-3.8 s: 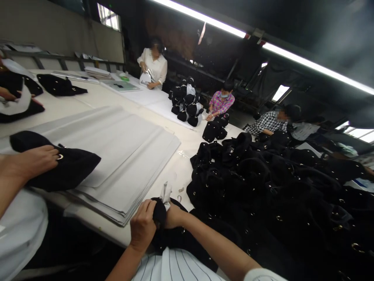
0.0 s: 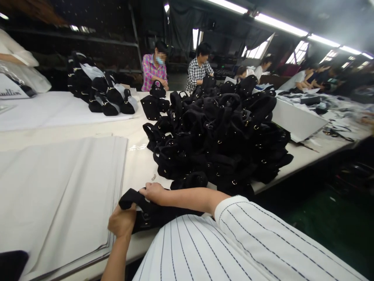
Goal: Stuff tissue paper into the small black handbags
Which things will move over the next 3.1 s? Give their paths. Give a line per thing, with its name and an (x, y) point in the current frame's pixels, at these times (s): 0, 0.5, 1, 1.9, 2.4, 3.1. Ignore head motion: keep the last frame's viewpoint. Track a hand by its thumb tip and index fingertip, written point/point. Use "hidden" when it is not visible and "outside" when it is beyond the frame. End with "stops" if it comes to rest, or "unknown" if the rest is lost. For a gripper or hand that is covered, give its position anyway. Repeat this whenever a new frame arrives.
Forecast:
small black handbag: (147, 212) (143, 216) (133, 218) (140, 223) (148, 212) (152, 207)
crumpled white tissue paper: hidden (143, 218) (137, 218) (148, 213) (154, 211) (153, 205)
left hand: (134, 201)/(126, 205) (137, 210)/(129, 215) (129, 212)/(115, 215) unknown
right hand: (149, 193)/(144, 192) (150, 193)/(147, 191) (140, 189)/(138, 189) (156, 190)/(154, 190) (158, 197)/(154, 187) (152, 187)/(147, 186)

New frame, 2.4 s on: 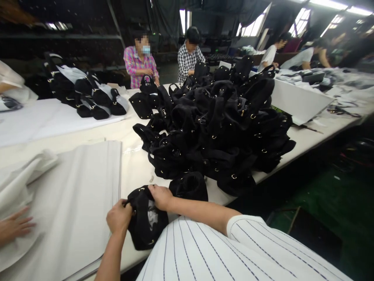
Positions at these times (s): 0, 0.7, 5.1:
small black handbag: (146, 217) (150, 211) (134, 225)
crumpled white tissue paper: (152, 215) (151, 209) (136, 216)
left hand: (129, 202)/(129, 201) (132, 205)/(129, 203) (124, 252)/(122, 245)
right hand: (155, 201)/(150, 191) (147, 191)/(143, 190) (148, 193)/(140, 196)

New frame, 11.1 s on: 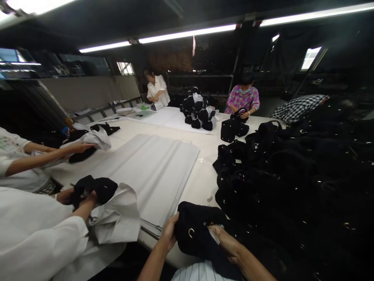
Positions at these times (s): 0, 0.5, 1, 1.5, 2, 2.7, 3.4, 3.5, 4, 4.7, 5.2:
small black handbag: (202, 233) (198, 225) (200, 231) (199, 228) (201, 230) (197, 216) (208, 218) (208, 218) (207, 218) (203, 217) (204, 217)
crumpled white tissue paper: (215, 233) (199, 214) (197, 226) (203, 224) (204, 222) (196, 209) (210, 209) (208, 208) (207, 208) (202, 201) (203, 201)
left hand: (181, 212)/(186, 213) (180, 215)/(183, 217) (177, 222)/(175, 221) (183, 220)/(183, 216) (199, 213)/(197, 207) (190, 215)/(186, 217) (207, 216)/(202, 216) (206, 217)/(202, 217) (202, 219)/(201, 216) (191, 204)/(190, 199) (201, 206)/(194, 201)
right hand: (204, 237)/(211, 240) (196, 218)/(199, 219) (201, 229)/(195, 232) (215, 223)/(215, 217) (210, 249)/(210, 243) (206, 228)/(197, 224) (211, 214)/(215, 212) (210, 217)/(214, 213) (207, 219)/(210, 213) (214, 225)/(212, 217) (214, 227)/(208, 223)

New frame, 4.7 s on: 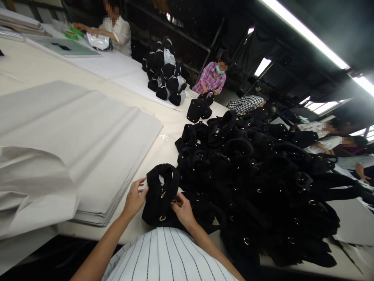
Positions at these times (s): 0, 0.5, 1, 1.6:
left hand: (148, 185)/(147, 179) (159, 185)/(151, 181) stops
right hand: (171, 202)/(170, 196) (171, 204)/(165, 201) (164, 203)/(158, 200) (161, 199)/(158, 200)

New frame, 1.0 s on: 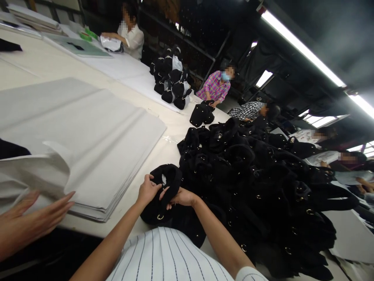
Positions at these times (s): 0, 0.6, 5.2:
small black handbag: (161, 196) (163, 196) (171, 182)
right hand: (168, 202)/(161, 198) (165, 198)/(160, 199) (175, 192)/(174, 181)

